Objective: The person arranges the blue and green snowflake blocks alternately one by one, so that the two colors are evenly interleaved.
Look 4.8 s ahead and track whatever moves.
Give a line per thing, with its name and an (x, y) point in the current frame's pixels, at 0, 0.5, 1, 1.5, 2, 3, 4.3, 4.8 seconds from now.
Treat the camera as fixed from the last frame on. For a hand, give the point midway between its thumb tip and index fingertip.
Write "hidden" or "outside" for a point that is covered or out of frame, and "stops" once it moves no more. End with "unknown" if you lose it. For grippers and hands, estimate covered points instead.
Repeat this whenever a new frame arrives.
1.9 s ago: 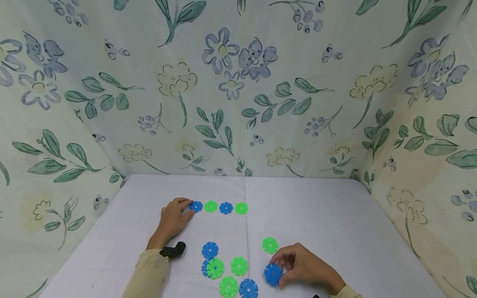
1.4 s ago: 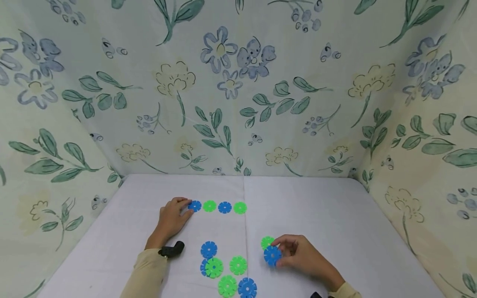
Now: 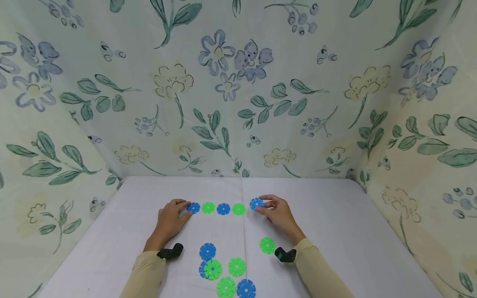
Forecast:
right hand: (261, 205) (259, 207) (258, 210) (258, 211) (258, 210) (259, 210) (273, 224) (272, 236)

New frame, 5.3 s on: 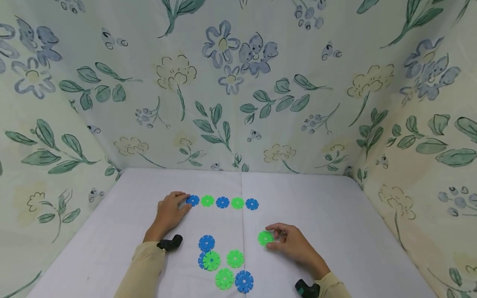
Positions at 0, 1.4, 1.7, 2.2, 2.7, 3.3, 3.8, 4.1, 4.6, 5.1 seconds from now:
green snowflake block: (266, 239) (265, 240) (266, 240) (264, 240) (269, 231) (270, 207) (267, 202) stops
right hand: (269, 239) (270, 241) (271, 240) (269, 241) (273, 233) (274, 209) stops

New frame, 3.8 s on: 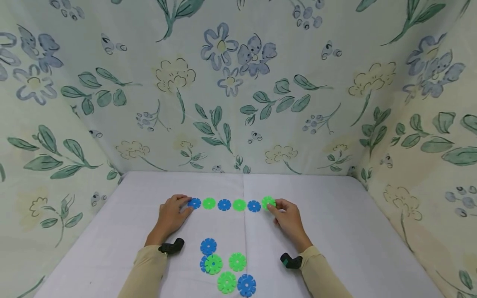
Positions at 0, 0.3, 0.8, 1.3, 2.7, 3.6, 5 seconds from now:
right hand: (273, 205) (273, 207) (274, 208) (274, 208) (274, 207) (259, 235) (250, 286)

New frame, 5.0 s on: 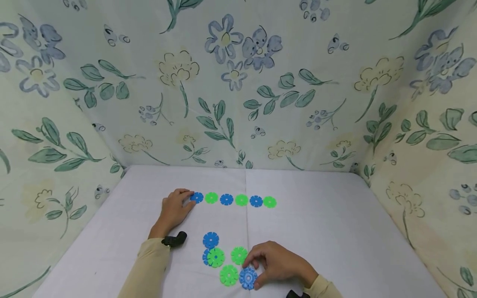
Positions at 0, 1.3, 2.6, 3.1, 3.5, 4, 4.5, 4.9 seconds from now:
blue snowflake block: (248, 278) (251, 258) (210, 207) (197, 208) (194, 207) stops
right hand: (253, 280) (252, 264) (211, 205) (198, 207) stops

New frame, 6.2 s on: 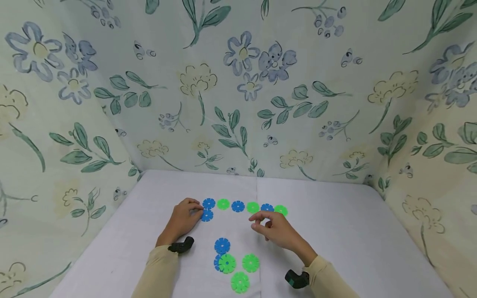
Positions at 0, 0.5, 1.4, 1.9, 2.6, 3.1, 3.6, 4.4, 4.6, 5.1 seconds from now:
green snowflake block: (251, 263) (251, 263) (251, 262) (251, 263) (251, 265) (252, 265) (251, 266) (255, 252) (255, 240) (244, 220)
right hand: (254, 226) (256, 254) (256, 264) (256, 265) (256, 266) (258, 267) (258, 267) (260, 249) (261, 237) (250, 217)

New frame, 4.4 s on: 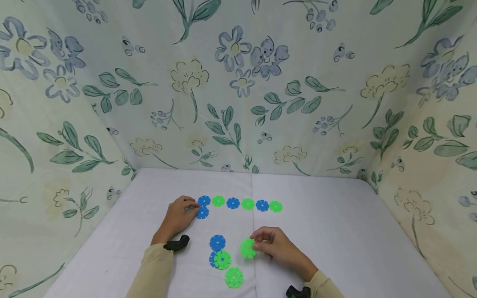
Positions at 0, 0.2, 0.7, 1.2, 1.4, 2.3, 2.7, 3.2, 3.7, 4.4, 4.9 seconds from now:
green snowflake block: (249, 248) (249, 237) (238, 217) (225, 209) (219, 210) (217, 214) stops
right hand: (255, 245) (256, 233) (244, 214) (231, 207) (226, 207) (224, 210) (224, 212) (227, 208) (235, 213) (224, 234) (221, 239)

